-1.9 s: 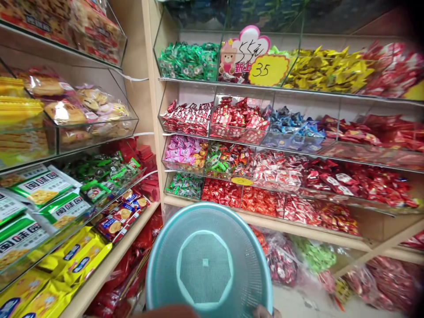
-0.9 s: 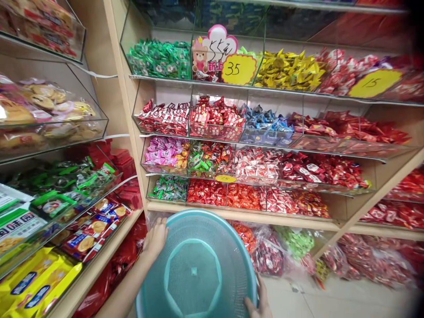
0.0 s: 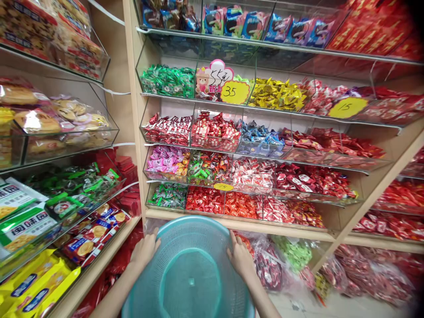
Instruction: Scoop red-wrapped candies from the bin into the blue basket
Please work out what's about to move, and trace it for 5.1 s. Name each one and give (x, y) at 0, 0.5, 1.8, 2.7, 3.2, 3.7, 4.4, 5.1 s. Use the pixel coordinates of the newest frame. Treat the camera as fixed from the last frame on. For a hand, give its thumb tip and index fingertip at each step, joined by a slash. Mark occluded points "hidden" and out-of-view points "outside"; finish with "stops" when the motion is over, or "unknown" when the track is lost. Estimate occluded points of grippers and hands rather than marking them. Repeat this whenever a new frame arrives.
blue plastic basket: (190, 281) (191, 278) (196, 259) (195, 262) (195, 263) (198, 262) (192, 250) (195, 252)
handful of red-wrapped candies: hidden hidden hidden (216, 191) (190, 271) (184, 288) hidden hidden
left hand: (158, 238)/(158, 229) (160, 234)/(159, 228) (177, 221)/(175, 218) (176, 221)/(175, 217) (181, 226)/(184, 222) (183, 227)/(187, 227) (183, 222)/(187, 222) (191, 223)/(195, 224)
right hand: (231, 248)/(232, 231) (231, 246)/(232, 230) (209, 201)/(211, 197) (213, 192)/(214, 194) (192, 290)/(193, 290) (195, 299)/(191, 293) (192, 197)/(200, 190) (203, 189)/(204, 190)

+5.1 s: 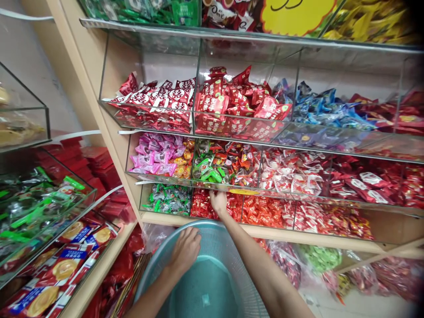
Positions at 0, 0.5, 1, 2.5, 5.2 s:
blue plastic basket: (204, 290) (207, 294) (210, 303) (204, 314) (206, 305)
handful of red-wrapped candies: (216, 195) (225, 195) (218, 217) hidden hidden
left hand: (197, 243)/(203, 242) (203, 230)/(209, 232) (199, 238)/(204, 239) (197, 281)/(189, 288) (191, 258)/(193, 261)
right hand: (213, 189)/(213, 189) (221, 184)/(220, 187) (219, 206)/(220, 206) (223, 206)/(229, 195) unknown

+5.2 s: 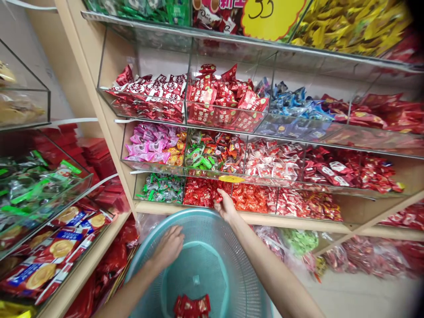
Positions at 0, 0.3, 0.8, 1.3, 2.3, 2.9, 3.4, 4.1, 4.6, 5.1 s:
blue plastic basket: (197, 278) (196, 295) (197, 299) (195, 297) (188, 285) (191, 281) (190, 289) (188, 293) (189, 286) (189, 291)
handful of red-wrapped candies: hidden (210, 251) outside hidden hidden hidden hidden hidden hidden hidden
left hand: (183, 240)/(185, 243) (179, 251)/(180, 254) (183, 304)/(182, 306) (193, 316)/(194, 309) outside outside outside (190, 316)/(190, 312) (188, 312)/(188, 313) (189, 310)/(190, 308)

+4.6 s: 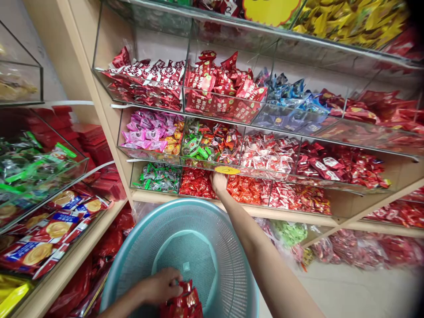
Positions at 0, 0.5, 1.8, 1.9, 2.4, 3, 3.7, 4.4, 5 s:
blue plastic basket: (182, 269) (182, 272) (187, 286) (187, 286) (186, 282) (182, 274) (183, 271) (189, 263) (189, 264)
handful of red-wrapped candies: (215, 178) (214, 179) outside outside outside hidden hidden hidden hidden
left hand: (180, 290)/(180, 292) (181, 288)/(182, 288) (174, 289)/(174, 294) (175, 290)/(173, 295) (181, 286)/(181, 286) (185, 300)/(182, 298) (179, 291)/(177, 297) (183, 277)/(184, 278) (184, 276)/(186, 274)
right hand: (213, 175)/(212, 173) (209, 178)/(208, 179) outside/(158, 306) outside/(158, 310) outside/(159, 313) (206, 193)/(206, 186) (196, 188)/(200, 186) (191, 189)/(193, 179) (190, 186)/(188, 178)

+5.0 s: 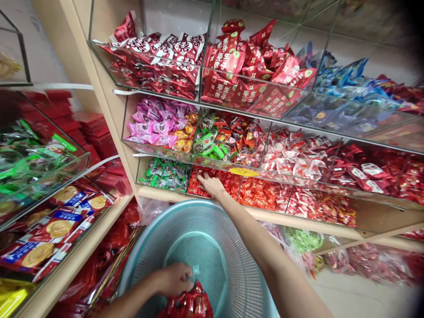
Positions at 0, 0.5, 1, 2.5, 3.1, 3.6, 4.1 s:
blue plastic basket: (196, 271) (196, 272) (196, 278) (195, 289) stops
handful of red-wrapped candies: hidden (210, 176) (212, 195) (189, 271) (196, 275) (198, 276) (200, 272)
left hand: (191, 286)/(192, 281) (191, 285)/(191, 284) (191, 277)/(190, 277) (169, 288)/(178, 287) (174, 286)/(179, 286) (180, 280)/(187, 282) (175, 282)/(186, 281)
right hand: (199, 185)/(197, 176) (205, 173)/(208, 170) (209, 189)/(211, 191) (180, 285)/(188, 273) (190, 283)/(195, 284) (194, 285)/(197, 282) (196, 283)/(198, 274)

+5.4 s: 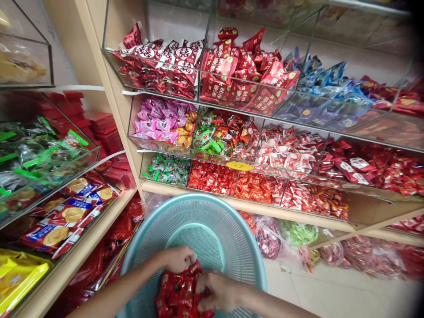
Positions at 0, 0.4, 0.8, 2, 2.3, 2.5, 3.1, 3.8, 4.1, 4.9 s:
blue plastic basket: (193, 263) (193, 267) (193, 271) (193, 255) (193, 251) (193, 249) (193, 246) (193, 246) (193, 248) (192, 252)
left hand: (187, 269)/(195, 270) outside/(190, 277) outside/(186, 271) (155, 224)/(156, 218) (168, 201)/(168, 194) (180, 192)/(180, 194) (180, 198)/(172, 197) stops
right hand: (201, 315)/(205, 308) outside/(191, 279) outside/(195, 274) (247, 238)/(248, 223) (245, 237)/(247, 224) (244, 237)/(248, 224) (242, 229)/(245, 216) (215, 189)/(215, 179) (214, 187)/(215, 181) (216, 188)/(214, 183)

